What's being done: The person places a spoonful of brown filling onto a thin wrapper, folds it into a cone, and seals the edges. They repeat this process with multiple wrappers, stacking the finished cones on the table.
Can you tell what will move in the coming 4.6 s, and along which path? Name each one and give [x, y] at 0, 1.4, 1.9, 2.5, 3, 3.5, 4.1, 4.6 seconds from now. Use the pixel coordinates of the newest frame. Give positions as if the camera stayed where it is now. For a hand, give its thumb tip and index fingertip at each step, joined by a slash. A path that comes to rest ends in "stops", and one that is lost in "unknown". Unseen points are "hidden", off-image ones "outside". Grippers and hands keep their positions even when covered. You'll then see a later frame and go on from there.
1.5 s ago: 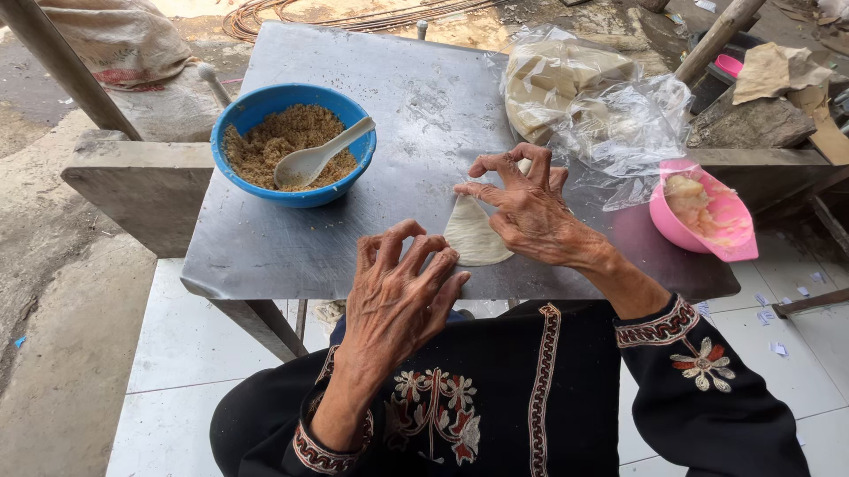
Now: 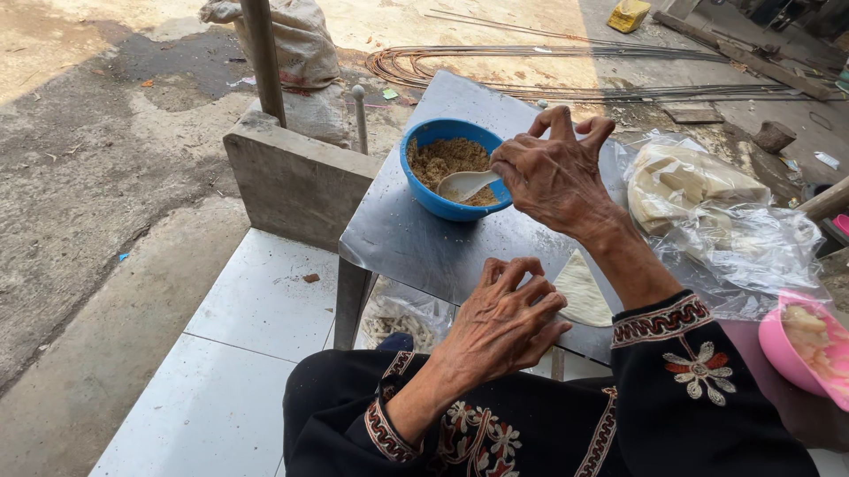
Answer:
white plastic spoon: [478, 182] [537, 171] [571, 186] [618, 287] [616, 295] [618, 292] [577, 218] [471, 188]
left hand: [565, 332]/[558, 305] [567, 327]/[558, 303] [567, 326]/[562, 300] [567, 326]/[563, 286] [565, 325]/[562, 286] [565, 324]/[560, 287] [564, 327]/[562, 288] [560, 320]/[556, 277]
right hand: [490, 169]/[493, 171] [565, 161]/[562, 165] [606, 182]/[598, 183] [647, 290]/[648, 283] [652, 297]/[657, 296] [662, 303]/[658, 295] [620, 227]/[616, 221] [494, 205]/[496, 174]

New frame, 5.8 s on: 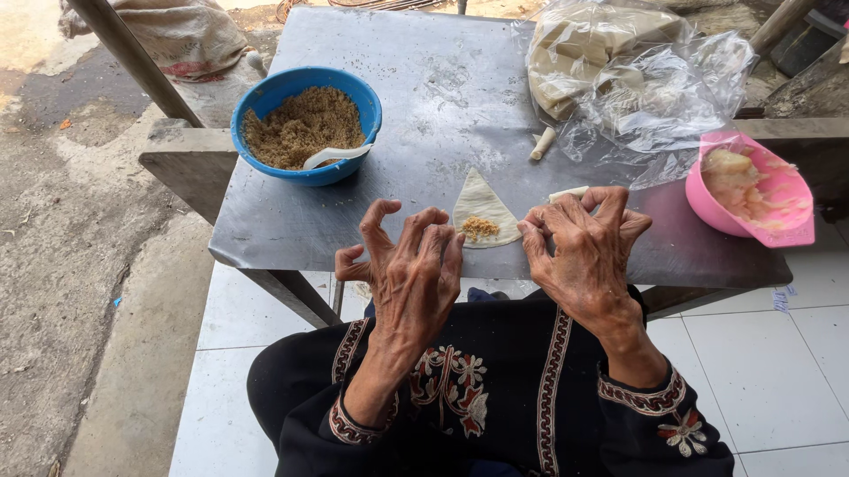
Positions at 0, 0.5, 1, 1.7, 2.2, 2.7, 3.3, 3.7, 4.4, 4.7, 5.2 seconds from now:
left hand: [455, 242]/[449, 239] [464, 242]/[463, 231] [462, 244]/[464, 238] [461, 248]/[462, 239] [462, 248]/[462, 240] [460, 251]/[461, 245] [462, 258]/[465, 245] [444, 253]/[468, 235] [456, 270]/[458, 245] [443, 253]/[461, 236] [440, 252]/[461, 227]
right hand: [518, 232]/[530, 226] [515, 232]/[525, 228] [523, 252]/[523, 230] [511, 245]/[511, 225] [515, 247]/[512, 227] [509, 240]/[510, 224] [488, 249]/[482, 226] [482, 244]/[477, 227] [484, 258]/[471, 236] [479, 265]/[468, 236] [486, 243]/[469, 225]

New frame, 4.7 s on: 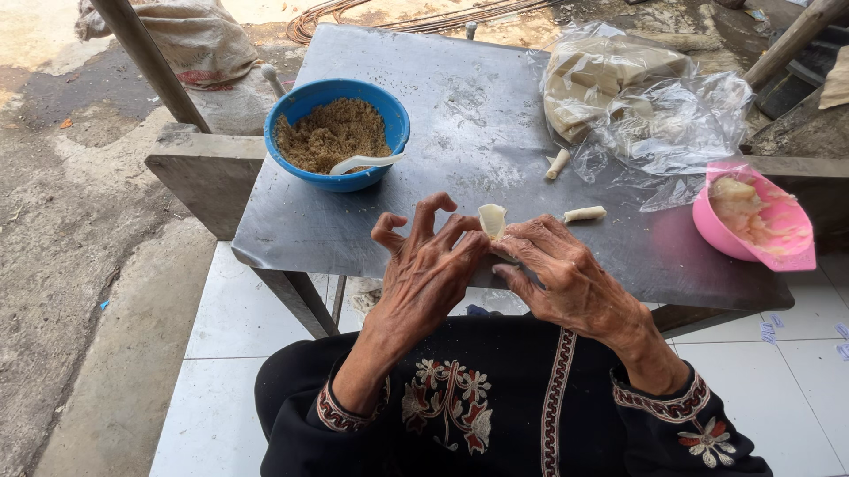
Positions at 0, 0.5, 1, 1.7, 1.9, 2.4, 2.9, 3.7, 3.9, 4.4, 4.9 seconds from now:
left hand: [467, 260]/[487, 245] [465, 259]/[487, 236] [461, 255]/[484, 237] [471, 263]/[489, 243] [468, 258]/[486, 236] [464, 256]/[481, 237] [471, 260]/[488, 239] [480, 259]/[486, 237] [487, 272]/[491, 251] [466, 266]/[487, 243] [469, 257]/[490, 237]
right hand: [502, 274]/[495, 245] [510, 253]/[495, 235] [503, 252]/[498, 230] [509, 253]/[506, 228] [509, 252]/[507, 232] [503, 259]/[498, 239] [502, 245]/[500, 229] [505, 262]/[504, 242] [511, 262]/[510, 245] [503, 255]/[501, 237] [500, 253]/[500, 232]

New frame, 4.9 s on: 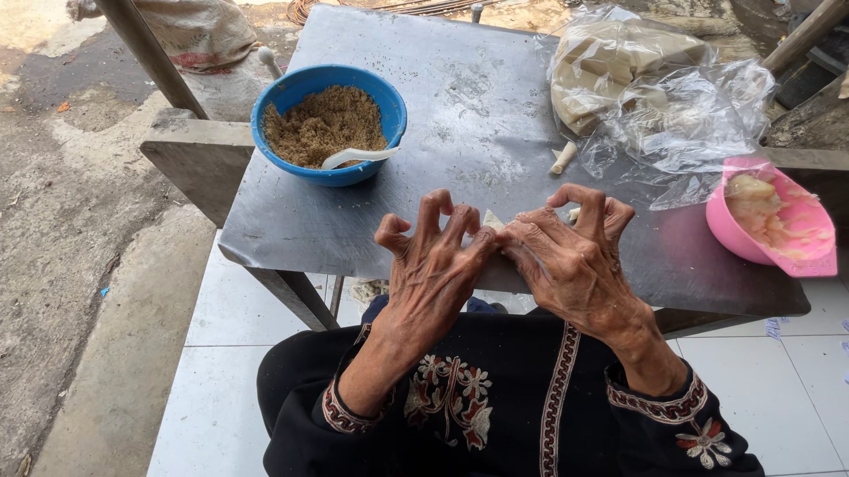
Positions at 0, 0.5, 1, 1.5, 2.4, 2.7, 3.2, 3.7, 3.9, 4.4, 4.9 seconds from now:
thin triangular pastry wrapper: [494, 224] [494, 223] [485, 217] [489, 208] [475, 176] [497, 201] [495, 260] [467, 329] [456, 328] [457, 339] [455, 339]
small rolled pastry: [564, 158] [564, 158] [564, 158] [564, 158] [564, 158] [564, 158] [564, 158] [564, 158] [549, 155] [469, 327] [488, 338]
left hand: [471, 258]/[493, 237] [483, 254]/[488, 234] [477, 251]/[478, 223] [469, 235]/[477, 182] [470, 235]/[453, 180] [503, 255]/[452, 179] [485, 271]/[483, 246] [455, 318]/[461, 321] [443, 308]/[456, 310] [500, 361]/[481, 319] [479, 339]/[483, 326]
right hand: [503, 254]/[504, 232] [508, 242]/[503, 225] [523, 244]/[498, 221] [516, 242]/[496, 196] [488, 182]/[481, 169] [507, 219]/[494, 181] [584, 184]/[571, 169] [567, 164]/[555, 150] [559, 162]/[558, 148] [500, 321]/[512, 308] [491, 358]/[519, 323]

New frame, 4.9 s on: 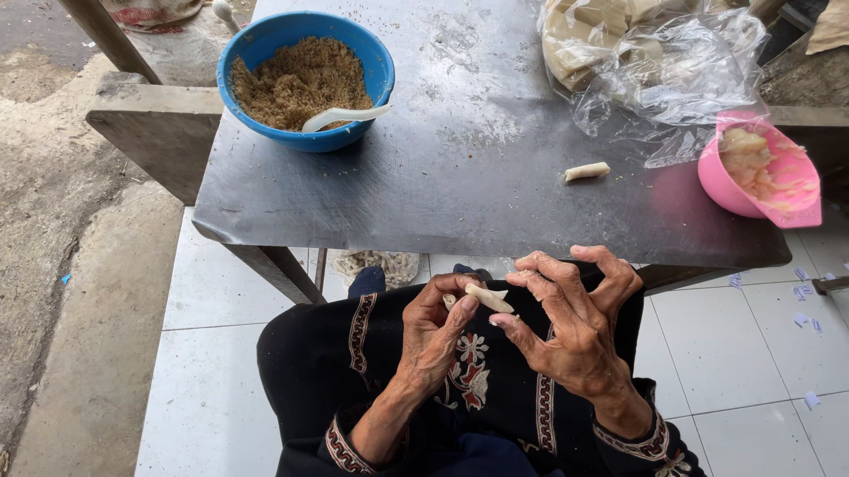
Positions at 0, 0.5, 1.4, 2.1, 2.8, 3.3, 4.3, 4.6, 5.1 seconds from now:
thin triangular pastry wrapper: [450, 302] [462, 300] [455, 290] [453, 296] [453, 296] [449, 295] [419, 282] stops
small rolled pastry: [490, 298] [509, 289] [506, 274] [493, 282] [493, 285] [485, 282] [467, 274] stops
left hand: [474, 300]/[478, 288] [488, 301]/[492, 291] [480, 289]/[480, 278] [482, 297]/[480, 285] [483, 298]/[483, 285] [480, 297]/[481, 280] [437, 264]/[444, 270] [439, 261]/[445, 264] [450, 264]/[450, 263]
right hand: [488, 319]/[516, 282] [539, 295]/[553, 269] [741, 208]/[776, 189] [524, 304]/[506, 279] [507, 310]/[509, 281] [502, 319]/[507, 304] [706, 225]/[750, 210] [752, 194]/[772, 196] [608, 176]/[608, 156]

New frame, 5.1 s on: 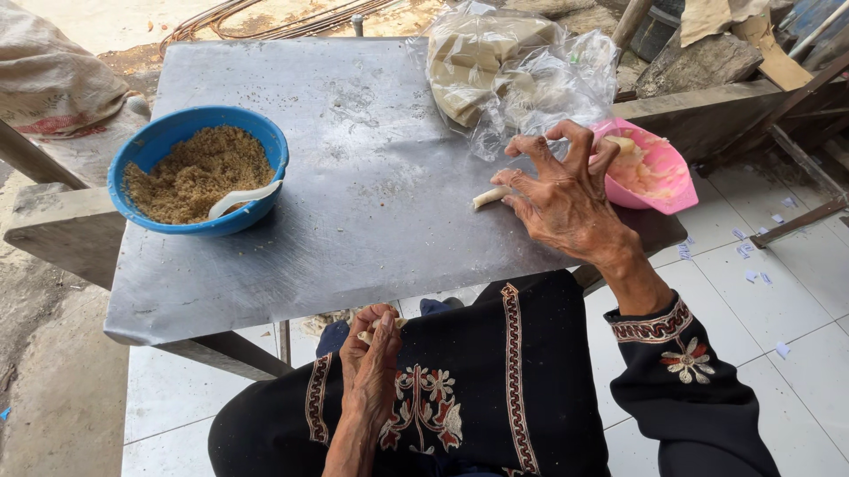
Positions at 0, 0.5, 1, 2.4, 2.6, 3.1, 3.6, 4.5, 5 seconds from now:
thin triangular pastry wrapper: [365, 337] [377, 344] [352, 383] hidden hidden hidden hidden hidden hidden
small rolled pastry: [394, 323] [402, 333] [372, 367] hidden hidden hidden hidden hidden hidden
small rolled pastry: [491, 197] [492, 266] [429, 326] hidden hidden hidden hidden hidden hidden
left hand: [388, 316]/[390, 314] [408, 331]/[409, 320] [365, 365]/[380, 348] [317, 238]/[322, 237] [316, 239]/[322, 238] [312, 244]/[319, 242] [306, 244]/[315, 243] [287, 280]/[293, 283] [309, 300]/[307, 305]
right hand: [509, 206]/[504, 189] [513, 274]/[500, 273] [391, 388]/[391, 361] [397, 280]/[375, 287] [395, 280]/[373, 286] stops

